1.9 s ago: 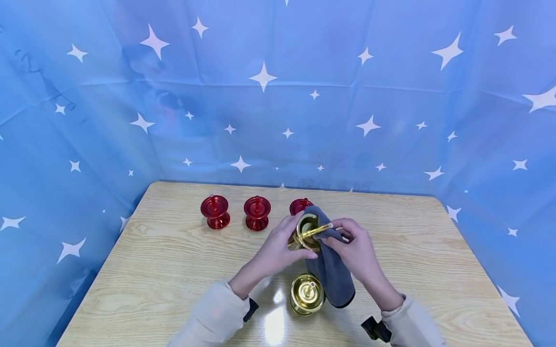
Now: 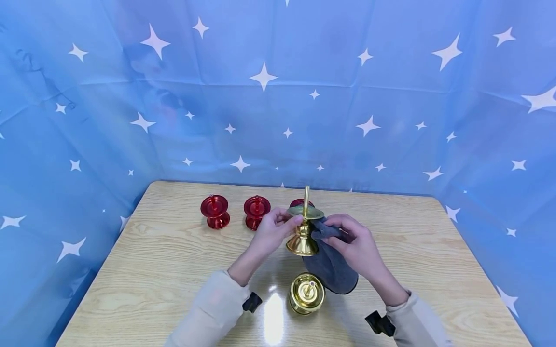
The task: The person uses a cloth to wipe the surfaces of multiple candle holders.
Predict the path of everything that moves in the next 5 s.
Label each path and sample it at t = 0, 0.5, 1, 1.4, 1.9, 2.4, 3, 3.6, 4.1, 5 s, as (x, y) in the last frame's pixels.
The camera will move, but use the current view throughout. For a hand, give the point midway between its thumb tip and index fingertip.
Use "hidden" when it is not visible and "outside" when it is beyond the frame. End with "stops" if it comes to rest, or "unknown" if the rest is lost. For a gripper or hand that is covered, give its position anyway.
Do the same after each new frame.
left hand: (306, 217) (315, 237) (313, 232) (317, 239) (316, 234) (315, 234) (319, 236) (318, 236) (312, 233) (308, 222)
right hand: (331, 232) (334, 229) (334, 228) (331, 231) (336, 231) (335, 233) (330, 235) (329, 235) (336, 233) (334, 244)

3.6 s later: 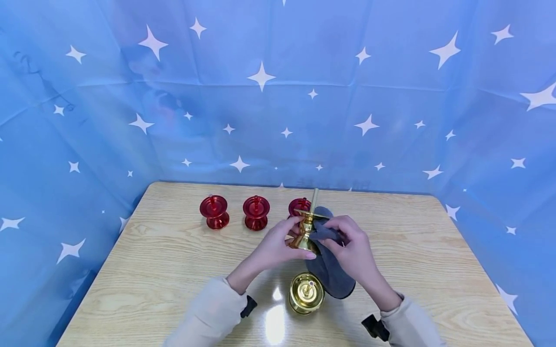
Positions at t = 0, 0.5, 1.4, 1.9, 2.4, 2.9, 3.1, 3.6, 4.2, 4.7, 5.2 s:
dark gray cloth: (329, 262) (327, 259) (329, 259) (339, 255) (357, 258) (355, 258) (355, 258) (353, 260) (353, 261) (354, 253) (340, 224)
gold candle holder: (307, 228) (310, 229) (304, 239) (304, 233) (303, 245) stops
red candle holder: (299, 208) (299, 208) (299, 208) (299, 208) (299, 208) (299, 208) (299, 208) (299, 208) (290, 215) (285, 203) hidden
left hand: (317, 236) (311, 233) (307, 222) (309, 227) (309, 242) (307, 242) (302, 230) (293, 215) (294, 214) (293, 204) (309, 205)
right hand: (328, 234) (335, 233) (333, 244) (351, 234) (368, 234) (367, 234) (367, 235) (365, 237) (364, 238) (368, 230) (356, 206)

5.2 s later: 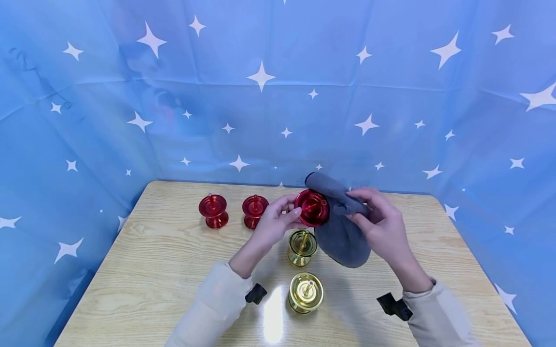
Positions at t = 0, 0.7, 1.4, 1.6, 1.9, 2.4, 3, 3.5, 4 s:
dark gray cloth: (341, 225) (335, 240) (333, 242) (335, 240) (342, 235) (334, 246) (335, 245) (341, 230) (326, 240)
red candle holder: (310, 208) (311, 221) (310, 220) (310, 218) (311, 216) (310, 225) (313, 228) (313, 211) (309, 213)
left hand: (309, 205) (314, 216) (316, 216) (316, 213) (312, 211) (316, 214) (317, 215) (312, 206) (311, 209)
right hand: (356, 206) (330, 222) (329, 223) (333, 220) (348, 213) (329, 226) (330, 229) (353, 210) (332, 224)

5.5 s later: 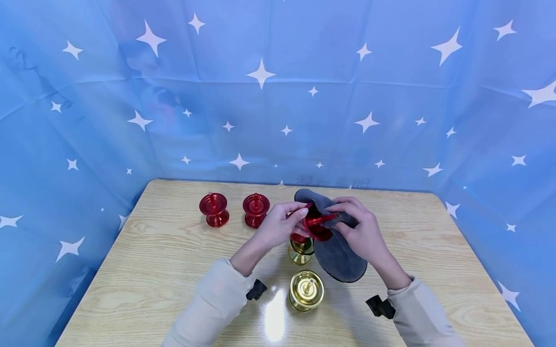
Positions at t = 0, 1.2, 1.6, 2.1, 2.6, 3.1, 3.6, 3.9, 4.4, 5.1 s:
left hand: (318, 210) (317, 215) (314, 209) (314, 216) (310, 212) (312, 214) (313, 214) (316, 217) (309, 212) (304, 202)

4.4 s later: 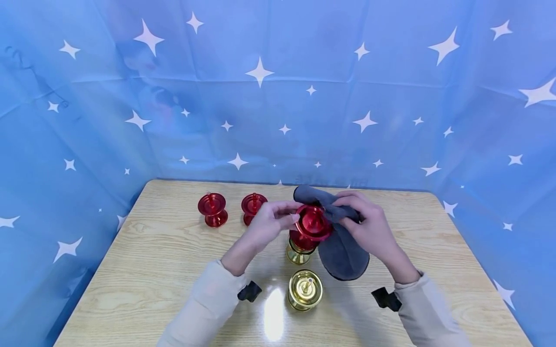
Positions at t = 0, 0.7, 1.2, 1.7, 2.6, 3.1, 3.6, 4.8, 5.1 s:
dark gray cloth: (339, 241) (332, 249) (331, 251) (324, 248) (328, 251) (327, 247) (330, 250) (332, 249) (334, 245)
red candle holder: (310, 226) (305, 214) (310, 209) (306, 211) (307, 215) (308, 215) (307, 215) (309, 222) (310, 220)
left hand: (308, 211) (303, 201) (311, 205) (311, 211) (316, 214) (312, 212) (316, 212) stops
right hand: (344, 213) (338, 221) (338, 211) (331, 219) (332, 222) (334, 221) (332, 221) (335, 226) (337, 224)

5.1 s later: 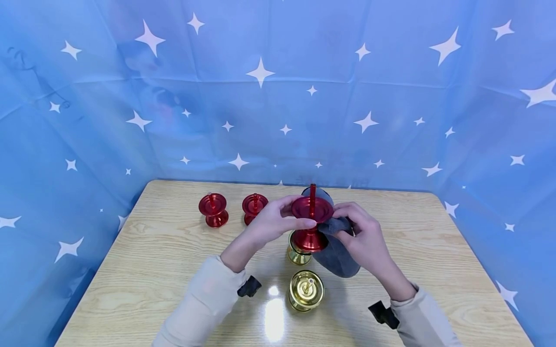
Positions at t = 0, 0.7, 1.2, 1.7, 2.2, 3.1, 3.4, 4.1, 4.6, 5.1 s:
dark gray cloth: (334, 246) (356, 239) (351, 255) (349, 258) (348, 259) (348, 260) (348, 259) (349, 261) (358, 244) (342, 219)
red candle holder: (311, 221) (297, 200) (291, 212) (296, 211) (299, 210) (299, 211) (299, 211) (299, 211) (299, 211) hidden
red candle holder: (255, 208) (255, 208) (255, 208) (255, 208) (255, 208) (255, 208) (255, 208) (254, 209) (260, 203) (300, 209)
left hand: (318, 210) (301, 195) (298, 208) (301, 209) (303, 206) (276, 205) (260, 204) (260, 206) (267, 201) (307, 208)
right hand: (338, 225) (369, 216) (362, 232) (360, 234) (359, 235) (359, 235) (359, 235) (359, 236) (372, 221) (364, 202)

